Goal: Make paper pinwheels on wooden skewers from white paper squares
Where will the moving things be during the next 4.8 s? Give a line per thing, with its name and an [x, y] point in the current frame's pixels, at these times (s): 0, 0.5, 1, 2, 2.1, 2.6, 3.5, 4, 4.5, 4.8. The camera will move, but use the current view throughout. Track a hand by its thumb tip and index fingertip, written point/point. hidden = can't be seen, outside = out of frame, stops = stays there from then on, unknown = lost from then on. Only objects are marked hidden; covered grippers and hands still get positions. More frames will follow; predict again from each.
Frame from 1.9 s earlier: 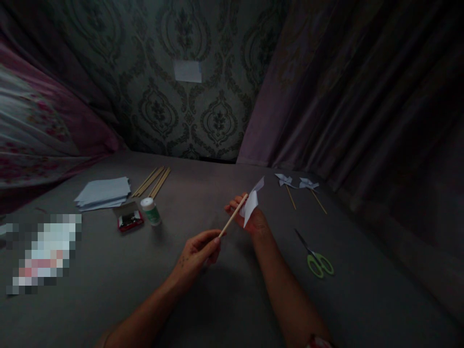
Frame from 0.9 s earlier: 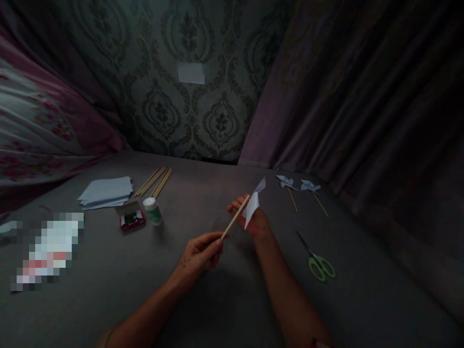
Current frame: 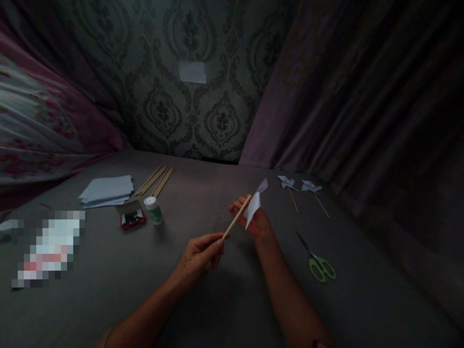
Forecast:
white paper pinwheel on a wooden skewer: [252, 203] [252, 204] [251, 203] [251, 204] [251, 204] [251, 204] [250, 199] [236, 194] [233, 200] [233, 203]
right hand: [247, 202]/[249, 203] [246, 201]/[249, 204] [248, 202]/[251, 204] [250, 201]/[251, 201] [251, 201]/[251, 202] [250, 203]/[250, 202] [249, 200]/[247, 194] [237, 195]/[238, 196] [232, 199]/[232, 204] [232, 202]/[230, 208]

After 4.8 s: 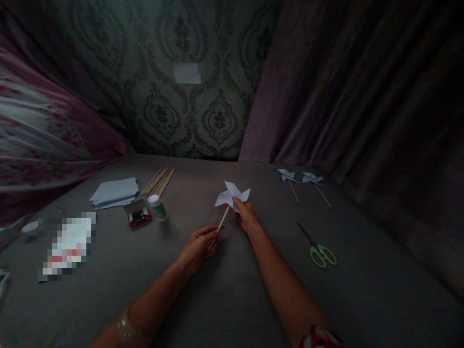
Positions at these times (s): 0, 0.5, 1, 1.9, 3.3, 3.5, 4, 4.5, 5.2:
white paper pinwheel on a wooden skewer: [232, 197] [232, 199] [233, 198] [233, 200] [240, 193] [238, 192] [228, 188] [241, 210] [244, 222]
left hand: [223, 230]/[223, 228] [225, 230]/[224, 230] [224, 230]/[223, 229] [225, 232]/[225, 232] [218, 227]/[220, 221] [217, 226]/[219, 220] [215, 223]/[218, 219] [223, 237]/[227, 238] [226, 236]/[225, 230]
right hand: [231, 196]/[230, 202] [232, 199]/[230, 202] [234, 198]/[230, 203] [230, 199]/[231, 202] [245, 193]/[239, 179] [239, 198]/[230, 188] [232, 210]/[222, 210] [258, 185]/[257, 191] [255, 216]/[248, 211]

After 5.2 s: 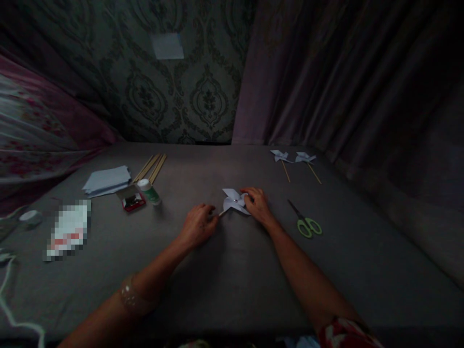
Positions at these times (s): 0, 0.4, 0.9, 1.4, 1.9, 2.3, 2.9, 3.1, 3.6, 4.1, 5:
white paper pinwheel on a wooden skewer: [234, 202] [234, 201] [234, 201] [234, 202] [236, 201] [236, 201] [235, 201] [235, 201] [236, 201] [235, 201] [183, 153]
left hand: [217, 215]/[216, 210] [232, 208]/[227, 198] [230, 209]/[228, 199] [231, 210]/[229, 200] [235, 210]/[228, 199] [236, 209]/[228, 200] [236, 206]/[229, 201] [236, 206]/[229, 200] [232, 208]/[221, 198] [209, 225]/[209, 226] [188, 203]/[188, 201]
right hand: [245, 196]/[239, 191] [244, 201]/[236, 193] [243, 202]/[236, 194] [243, 202]/[234, 196] [248, 202]/[241, 197] [247, 201]/[241, 199] [244, 200]/[240, 199] [244, 199]/[240, 198] [248, 194]/[245, 191] [251, 188]/[249, 188] [213, 168]/[205, 149]

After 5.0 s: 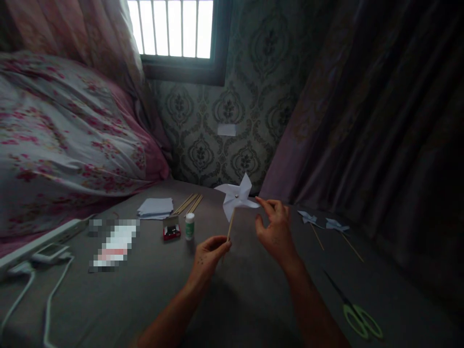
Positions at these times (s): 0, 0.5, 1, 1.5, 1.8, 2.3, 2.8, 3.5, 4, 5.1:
white paper pinwheel on a wooden skewer: [236, 197] [239, 201] [247, 206] [253, 209] [259, 213] [250, 208] [251, 210] [256, 212] [239, 203] [229, 205]
left hand: [232, 242]/[229, 240] [234, 244]/[231, 243] [239, 249]/[237, 249] [241, 252]/[239, 251] [243, 255]/[241, 256] [240, 250]/[237, 250] [241, 251]/[237, 251] [242, 253]/[238, 254] [238, 247]/[233, 246] [243, 252]/[237, 250]
right hand: [260, 215]/[256, 198] [266, 226]/[252, 220] [270, 236]/[255, 234] [281, 231]/[270, 235] [294, 218]/[279, 194] [283, 219]/[271, 201] [284, 224]/[271, 226] [287, 222]/[273, 209] [258, 239]/[254, 243] [236, 267]/[235, 265]

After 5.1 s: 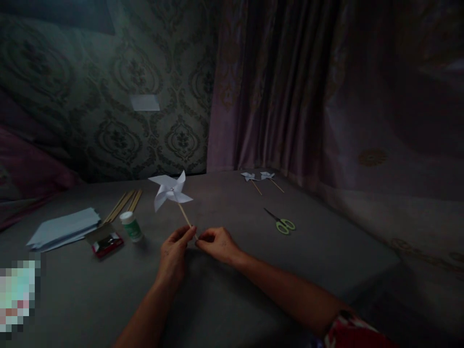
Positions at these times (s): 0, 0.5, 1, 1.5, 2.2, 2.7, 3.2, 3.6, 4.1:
white paper pinwheel on a wooden skewer: [170, 190] [209, 182] [232, 177] stops
left hand: [197, 227]/[193, 228] [204, 234]/[203, 233] [208, 247]/[208, 243] [207, 249]/[208, 244] [206, 250]/[208, 246] [206, 250]/[208, 245] [206, 250]/[207, 245] [205, 248]/[206, 244] [206, 247]/[208, 248]
right hand: [196, 242]/[195, 242] [230, 216]/[227, 217] [247, 200]/[246, 200] unknown

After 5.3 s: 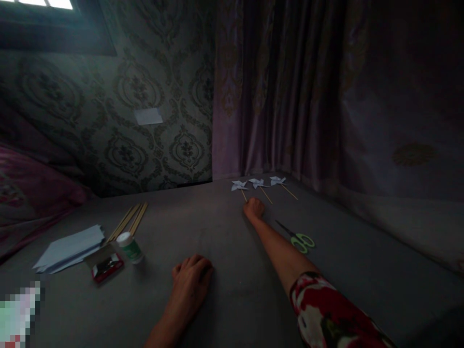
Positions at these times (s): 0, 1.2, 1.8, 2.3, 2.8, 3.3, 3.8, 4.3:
white paper square: [72, 246] [72, 246] [72, 246] [72, 246] [72, 246] [75, 248] [74, 249] [54, 239]
left hand: [209, 267]/[213, 269] [211, 273]/[215, 272] [167, 289]/[174, 287] [14, 281]/[20, 273] unknown
right hand: [249, 203]/[249, 204] [239, 222]/[241, 225] [225, 249]/[220, 248] [226, 256]/[221, 254] stops

